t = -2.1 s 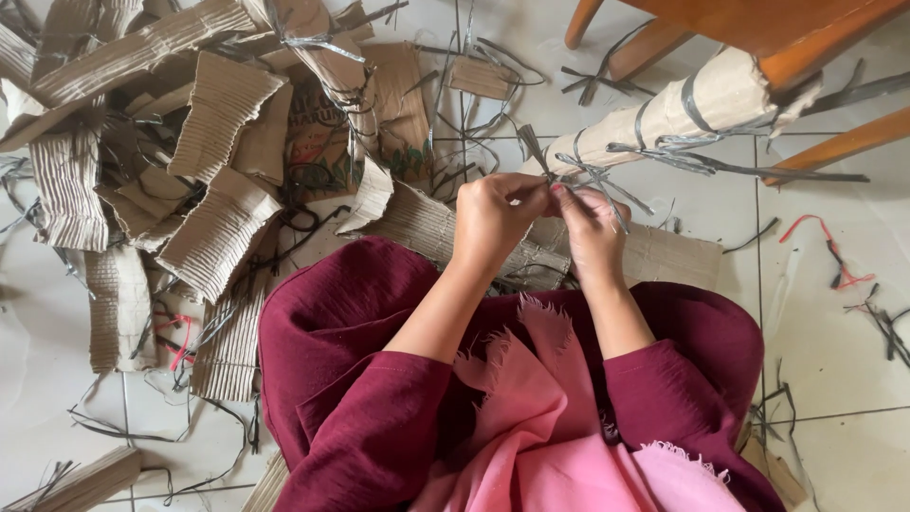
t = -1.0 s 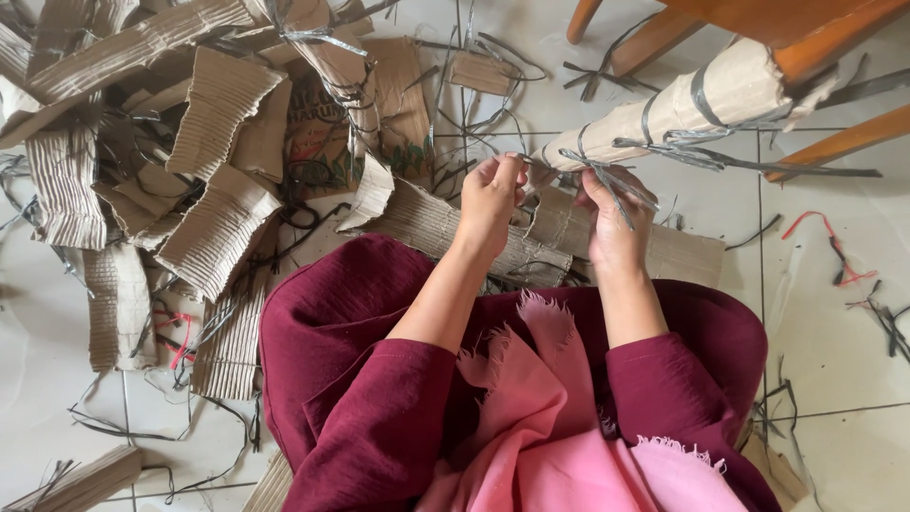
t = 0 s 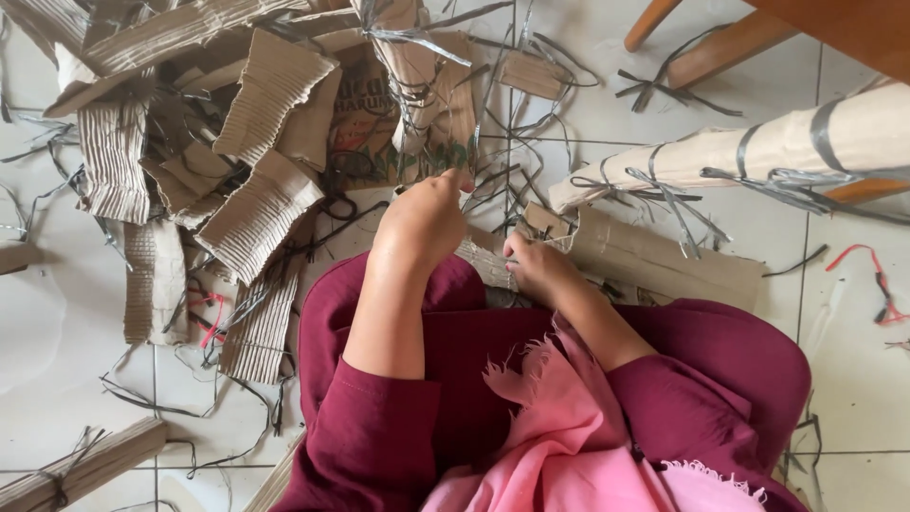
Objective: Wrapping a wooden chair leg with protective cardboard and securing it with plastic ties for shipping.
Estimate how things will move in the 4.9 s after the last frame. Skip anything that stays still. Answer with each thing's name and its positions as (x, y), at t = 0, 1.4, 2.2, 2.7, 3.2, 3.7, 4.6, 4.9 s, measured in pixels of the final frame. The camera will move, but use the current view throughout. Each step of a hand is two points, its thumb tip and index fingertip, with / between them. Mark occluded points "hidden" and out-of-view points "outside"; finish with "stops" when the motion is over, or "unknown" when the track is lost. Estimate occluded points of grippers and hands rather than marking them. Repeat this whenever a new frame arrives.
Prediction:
wooden chair: (846, 57) (846, 57) outside outside outside outside outside outside
left hand: (443, 203)/(465, 195) (485, 210)/(475, 190) (576, 186)/(579, 143) (564, 162)/(576, 119) (563, 158)/(577, 113) (573, 159)/(580, 112) (516, 139)/(522, 102) (531, 145)/(565, 103)
right hand: (505, 267)/(510, 253) (601, 217)/(585, 215) (539, 161)/(543, 144) (552, 173)/(558, 157) (527, 160)/(536, 154) (536, 168)/(547, 169) (618, 142)/(624, 141) (581, 153)/(591, 148)

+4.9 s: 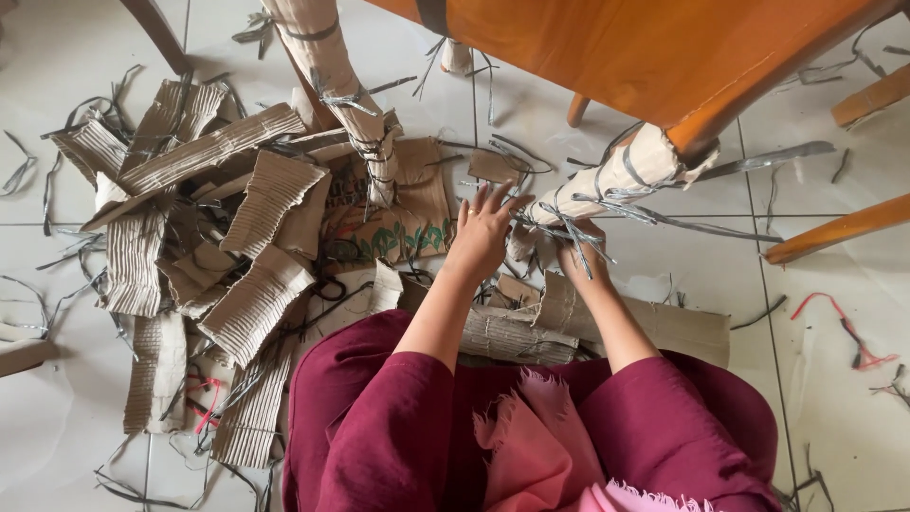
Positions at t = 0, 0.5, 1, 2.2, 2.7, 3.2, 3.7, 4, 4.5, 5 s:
gray plastic tie: hidden (520, 240) (524, 261) (523, 279) (522, 277) (528, 266) (531, 265) (535, 270) (523, 270) (540, 266)
left hand: (504, 230)/(528, 196) (518, 230)/(513, 230) (496, 255)/(506, 266) (510, 287)/(527, 303) (512, 294)/(511, 301) (521, 272)/(530, 260) (526, 273)/(533, 271) (550, 280)/(536, 273) (496, 276)/(492, 285) (540, 268)/(538, 266)
right hand: (552, 234)/(560, 230) (543, 225)/(552, 233) (557, 275)/(554, 272) (534, 276)/(524, 268) (526, 277)/(521, 286) (532, 268)/(529, 266) (528, 263)/(527, 264) (534, 266)/(531, 264) (541, 272)/(540, 268) (549, 272)/(548, 275)

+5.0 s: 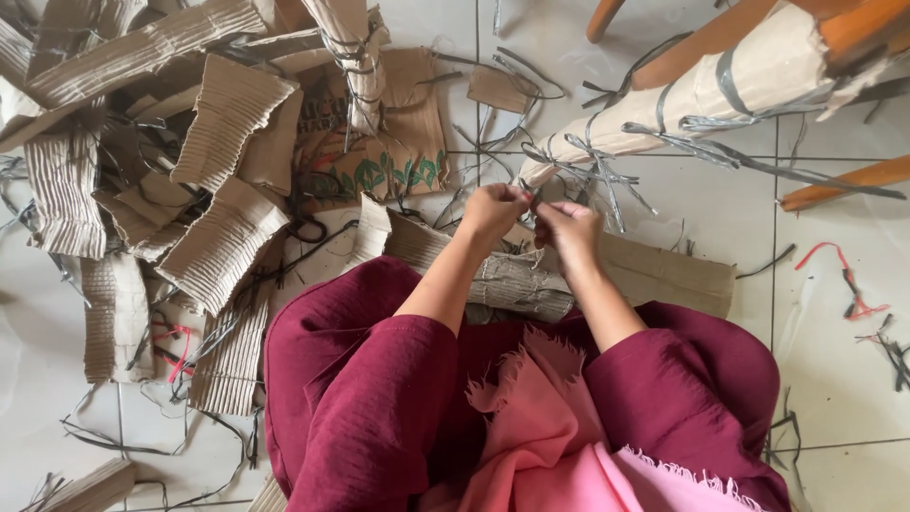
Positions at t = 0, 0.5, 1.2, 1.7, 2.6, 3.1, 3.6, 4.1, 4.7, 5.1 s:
gray plastic tie: (529, 201) (518, 204) (531, 195) (550, 206) (539, 199) (543, 204) (545, 197) stops
left hand: (529, 203)/(526, 201) (489, 175)/(495, 168) (509, 201)/(527, 185) (538, 197)/(541, 203) (535, 204)/(535, 196) (533, 199)/(538, 203) (533, 203)/(536, 204) stops
right hand: (540, 207)/(538, 210) (529, 213)/(529, 209) (569, 192)/(573, 191) (565, 212)/(569, 215) (542, 197)/(544, 204) (545, 207)/(541, 212) (552, 199)/(552, 191) (549, 198)/(561, 189) (547, 201)/(555, 193) (539, 202)/(550, 191)

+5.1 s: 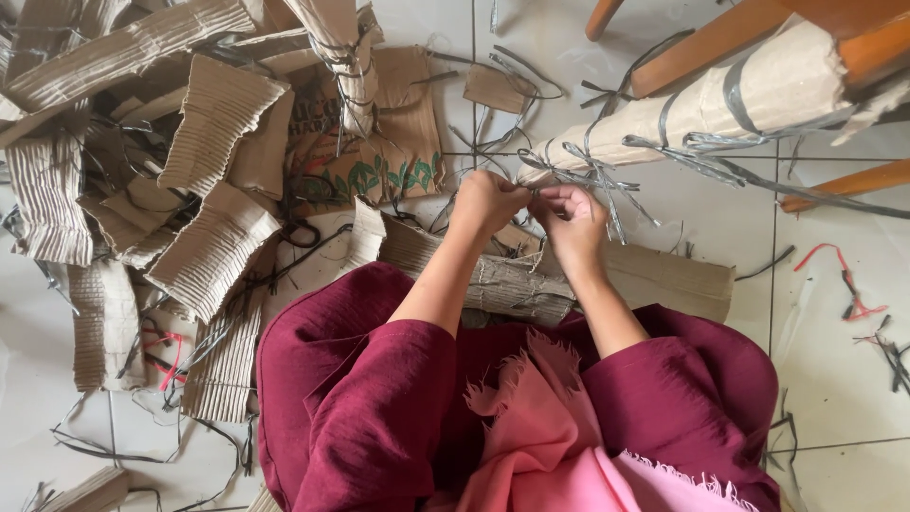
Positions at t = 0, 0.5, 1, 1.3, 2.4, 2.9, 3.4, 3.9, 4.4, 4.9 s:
wooden chair: (825, 31) (825, 31) outside outside outside outside outside outside outside outside
left hand: (523, 196)/(518, 202) (501, 185)/(498, 195) (571, 176)/(560, 108) (566, 163)/(565, 133) (483, 185)/(481, 138) (432, 158)/(435, 133) (407, 168)/(401, 171) (428, 187)/(420, 189) (442, 191)/(429, 182) (434, 186)/(418, 173)
right hand: (527, 200)/(538, 188) (557, 195)/(556, 193) (671, 170)/(695, 102) (659, 101)/(689, 32) (464, 106)/(512, 56) (370, 114)/(422, 73) (624, 31)/(678, 3) outside (717, 22)/(714, 25) (729, 25)/(729, 38)

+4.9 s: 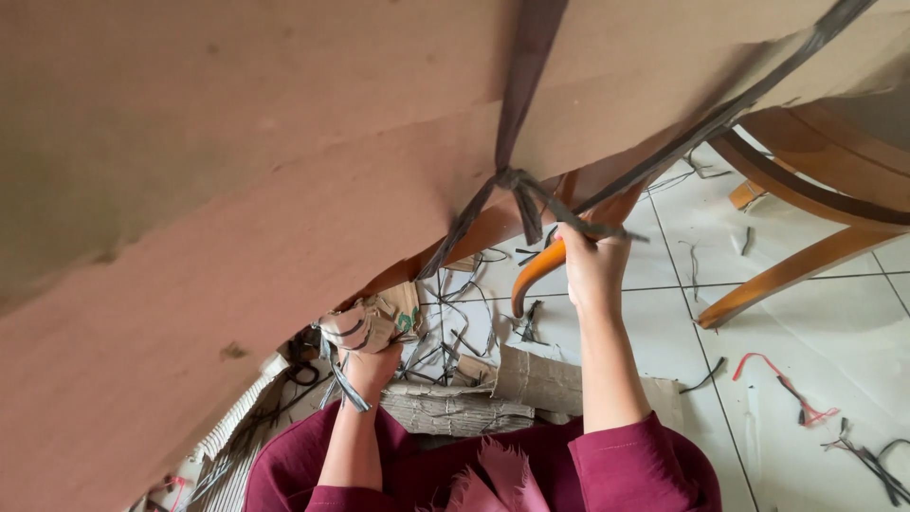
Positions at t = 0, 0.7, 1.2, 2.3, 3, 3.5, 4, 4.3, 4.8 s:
wooden chair: (441, 178) (438, 185) (434, 168) (467, 163) (534, 219) stops
corrugated cardboard strip: (444, 410) (444, 410) (444, 410) (444, 410) (444, 410) (416, 412) stops
left hand: (392, 337)/(381, 327) (342, 315)/(338, 311) (323, 287)/(321, 288) (331, 277)/(330, 279) (401, 407)/(391, 369) (475, 450)/(472, 407) (478, 448)/(472, 427) (480, 441)/(472, 431) (491, 430)/(480, 427)
right hand: (559, 223)/(559, 231) (530, 266)/(531, 285) (507, 286)/(515, 300) (496, 303)/(506, 309) (506, 459)/(496, 441) (465, 410)/(460, 390) (463, 386)/(455, 378) (435, 382)/(425, 373) (440, 342)/(440, 345)

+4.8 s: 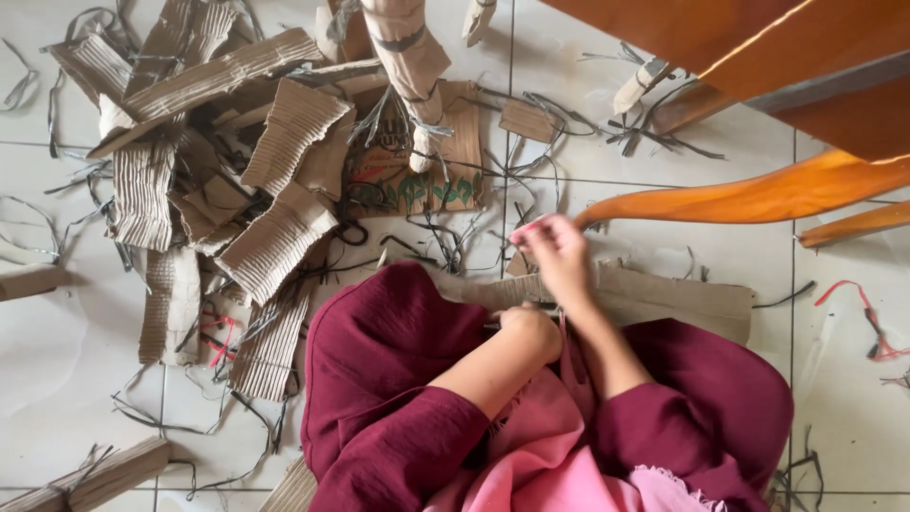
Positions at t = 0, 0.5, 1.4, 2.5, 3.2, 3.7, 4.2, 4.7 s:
corrugated cardboard strip: (483, 292) (497, 275) (588, 192) (570, 158) (735, 260) (897, 291) outside outside
left hand: (559, 327)/(541, 320) (540, 294)/(540, 268) (564, 208)/(506, 192) (538, 206)/(533, 188) (617, 258)/(591, 226) (661, 315)/(667, 255) (819, 250)/(858, 175) (826, 228)/(835, 148)
right hand: (533, 226)/(531, 229) (648, 253)/(649, 253) (646, 252)/(653, 257) (566, 273)/(567, 275) (592, 336)/(646, 252) (695, 338)/(774, 290) (877, 245)/outside (863, 210)/outside

